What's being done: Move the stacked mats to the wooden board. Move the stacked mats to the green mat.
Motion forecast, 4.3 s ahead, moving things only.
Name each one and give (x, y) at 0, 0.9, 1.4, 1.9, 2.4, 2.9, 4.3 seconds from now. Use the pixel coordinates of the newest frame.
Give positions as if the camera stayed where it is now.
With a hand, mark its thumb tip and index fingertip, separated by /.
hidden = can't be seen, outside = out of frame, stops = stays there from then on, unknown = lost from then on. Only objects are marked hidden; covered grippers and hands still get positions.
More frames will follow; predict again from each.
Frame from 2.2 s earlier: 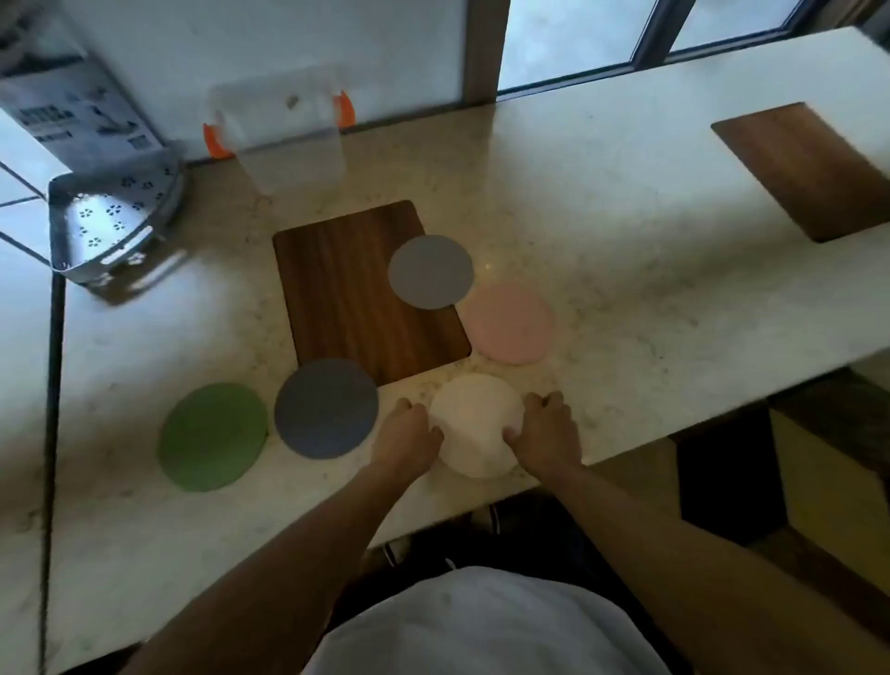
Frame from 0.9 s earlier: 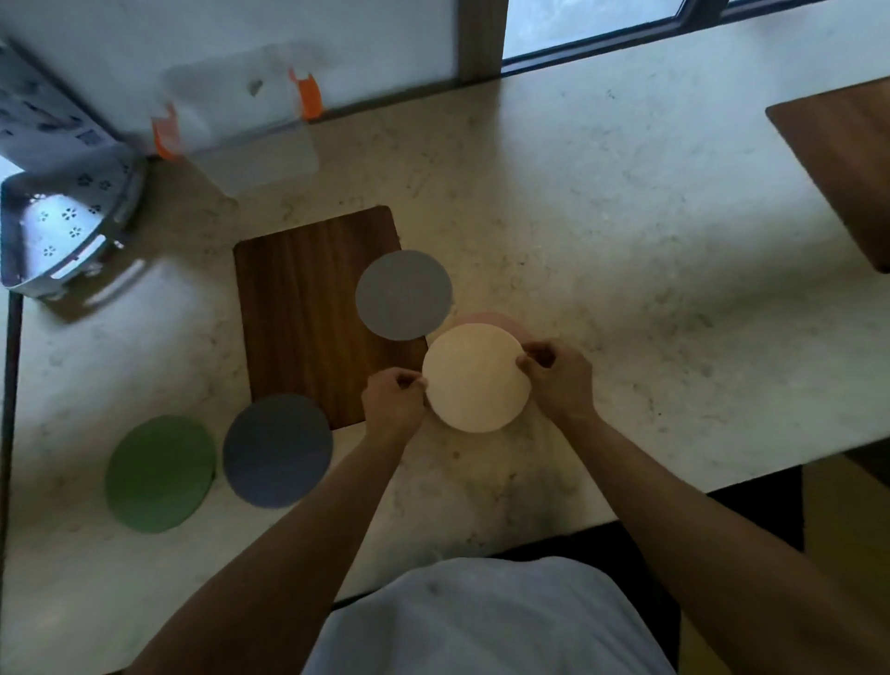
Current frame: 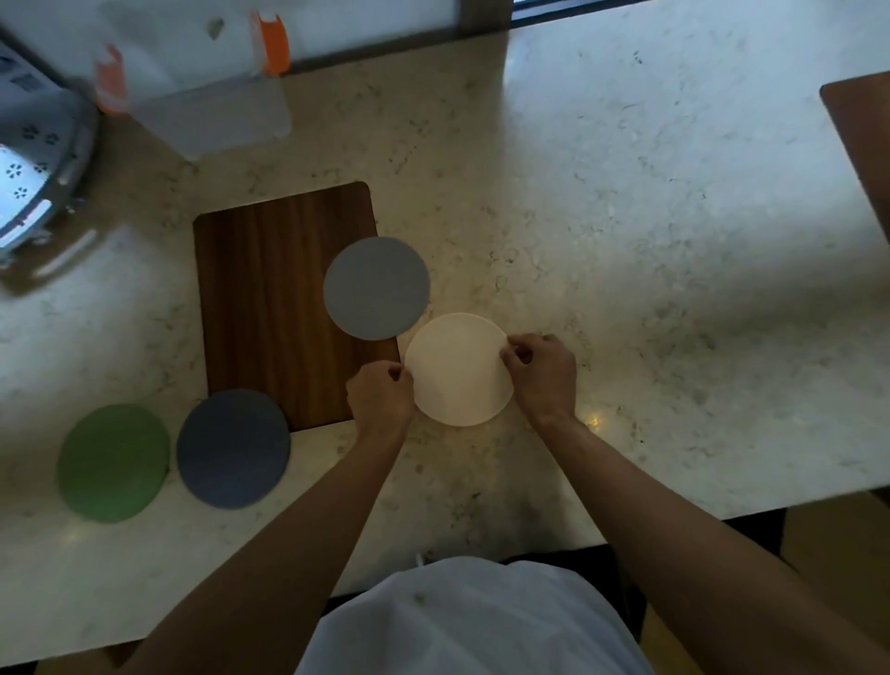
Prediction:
white round mat: (459, 369) (452, 377) (394, 321) (373, 285) (373, 286) (374, 286) (239, 417)
left hand: (404, 368)/(405, 369) (397, 372)/(400, 373) (340, 317)/(335, 315) (322, 278)/(319, 272) (318, 278)/(319, 274) (326, 284)/(326, 290) (175, 426)/(177, 418)
right hand: (507, 348)/(510, 337) (501, 362)/(505, 352) (443, 302)/(447, 294) (420, 268)/(423, 261) (428, 270)/(423, 268) (425, 269)/(423, 273) (286, 392)/(297, 387)

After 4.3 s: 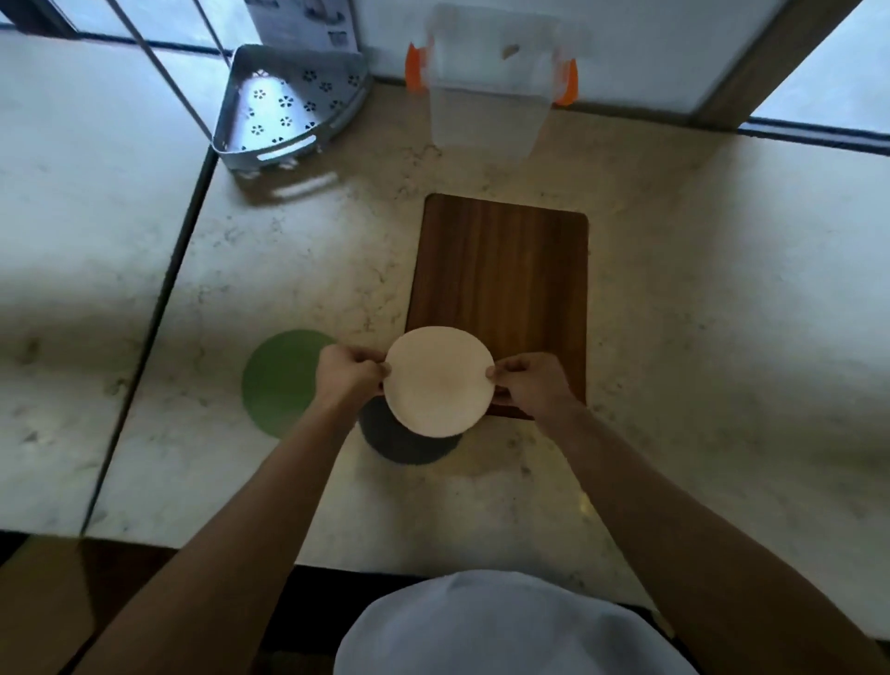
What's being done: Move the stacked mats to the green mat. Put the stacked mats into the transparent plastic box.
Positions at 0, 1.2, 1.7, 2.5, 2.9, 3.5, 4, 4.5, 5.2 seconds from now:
white round mat: (438, 381) (414, 408) (414, 408) (360, 389) (285, 379) (298, 380) (297, 380) (298, 380) (320, 383)
left hand: (382, 369)/(385, 363) (361, 405)/(363, 395) (363, 405)/(362, 422) (307, 391)/(308, 390) (232, 388)/(230, 388) (244, 394)/(242, 394) (242, 391)/(244, 394) (248, 398)/(252, 395) (271, 378)/(267, 382)
right hand: (487, 374)/(491, 372) (467, 393)/(473, 389) (468, 394)/(469, 405) (404, 360)/(406, 369) (327, 345)/(337, 345) (342, 345)/(351, 345) (341, 348)/(347, 358) (339, 350)/(348, 363) (370, 355)/(379, 354)

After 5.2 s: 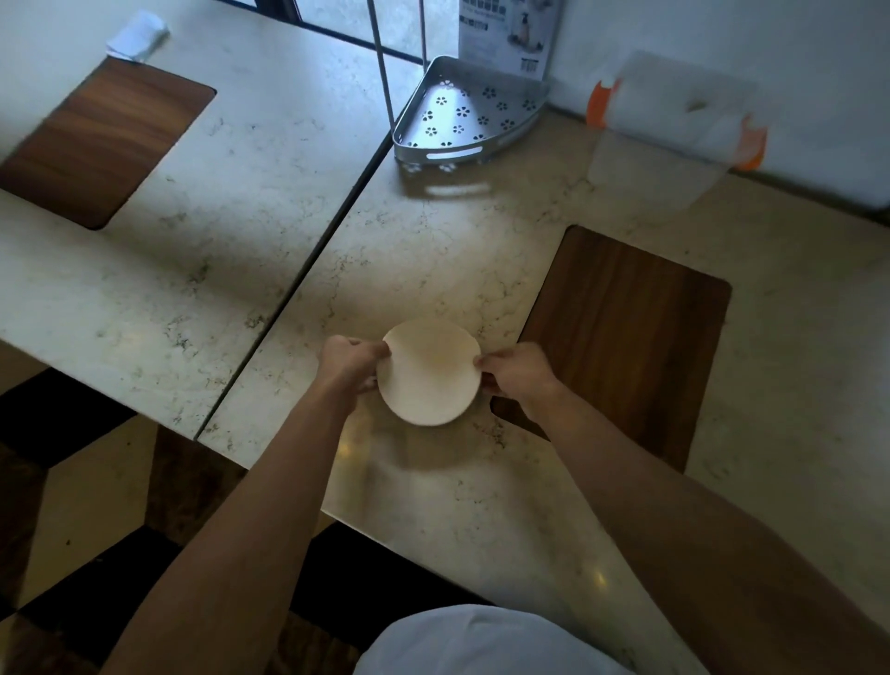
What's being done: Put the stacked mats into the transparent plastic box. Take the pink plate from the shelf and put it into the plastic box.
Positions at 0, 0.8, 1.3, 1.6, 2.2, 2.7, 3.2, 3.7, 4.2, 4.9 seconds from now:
white round mat: (428, 372) (612, 313) (673, 194) (692, 126) (706, 61) (682, 98) (676, 107) stops
left hand: (389, 354)/(385, 356) (571, 277)/(561, 281) (627, 162)/(621, 165) (647, 90)/(641, 89) (652, 50)/(648, 44) (644, 79)/(642, 71) (641, 82)/(638, 75) (642, 75)/(639, 70) (639, 40)/(639, 26) outside
right hand: (480, 360)/(485, 361) (680, 305)/(684, 307) (743, 184)/(748, 193) (770, 105)/(766, 122) (761, 70)/(771, 59) (729, 107)/(741, 97) (729, 105)/(737, 102) (732, 107)/(742, 101) (729, 82)/(748, 70) outside/(655, 4)

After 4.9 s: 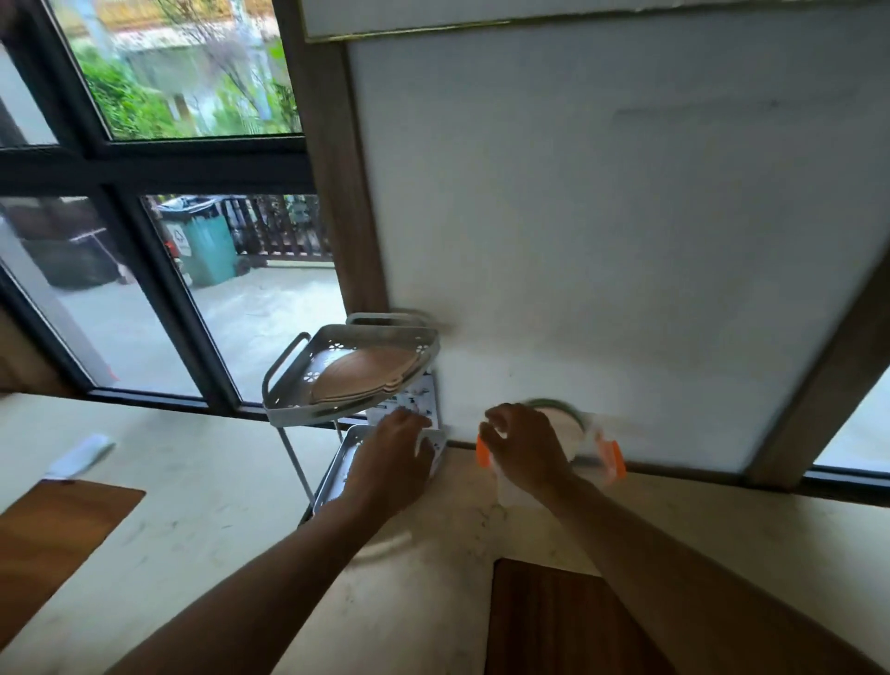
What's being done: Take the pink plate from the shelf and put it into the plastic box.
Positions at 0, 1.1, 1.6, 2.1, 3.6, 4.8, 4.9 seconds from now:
pink plate with hanging tab: (364, 373) (364, 369) (365, 371) (365, 370) (549, 456) (601, 503) (594, 497)
left hand: (429, 435)/(432, 425) (360, 395)/(366, 382) (360, 398)/(365, 387) (361, 395)/(366, 384) (545, 439)/(549, 444) (593, 448)/(589, 452) (583, 446)/(578, 451)
right hand: (482, 423)/(487, 422) (377, 384)/(397, 380) (381, 386)/(397, 384) (377, 382)/(397, 374) (558, 376)/(554, 428) (656, 456)/(659, 451) (650, 470)/(654, 456)

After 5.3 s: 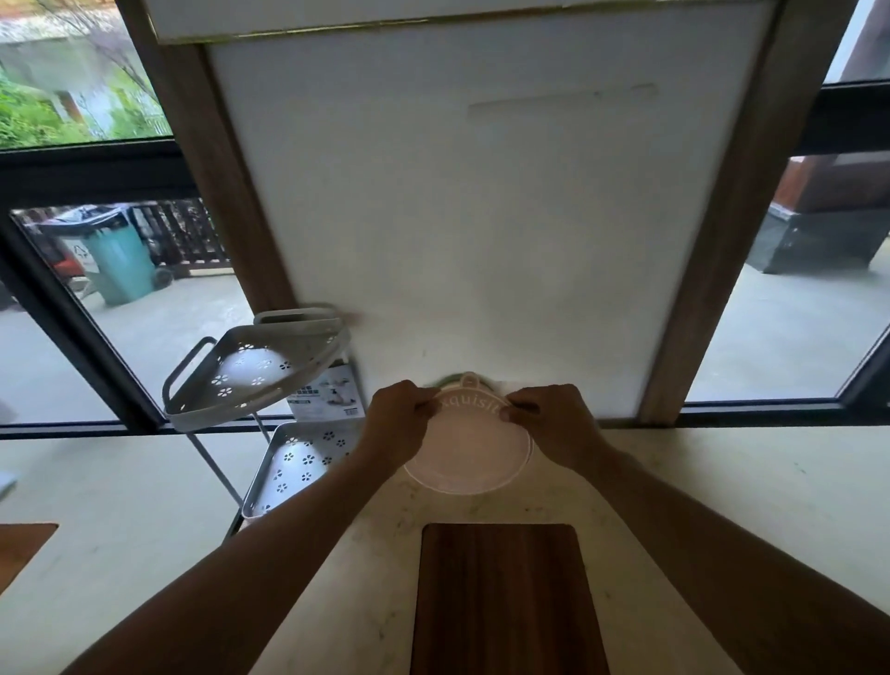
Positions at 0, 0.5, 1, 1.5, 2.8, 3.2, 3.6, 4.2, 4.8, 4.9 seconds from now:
pink plate with hanging tab: (467, 440) (466, 384) (461, 397) (462, 407) (462, 408) (464, 412) (463, 414) (462, 405) stops
left hand: (433, 393)/(435, 388) (431, 352)/(438, 349) (434, 376)/(439, 376) (440, 388)/(440, 383) (431, 388)/(435, 393) (437, 402)/(434, 390) (435, 402)/(435, 387) (433, 390)/(437, 384) stops
right hand: (501, 406)/(501, 414) (493, 357)/(491, 364) (482, 376)/(484, 372) (483, 389)/(487, 386) (492, 389)/(493, 387) (486, 396)/(490, 381) (486, 394)/(488, 383) stops

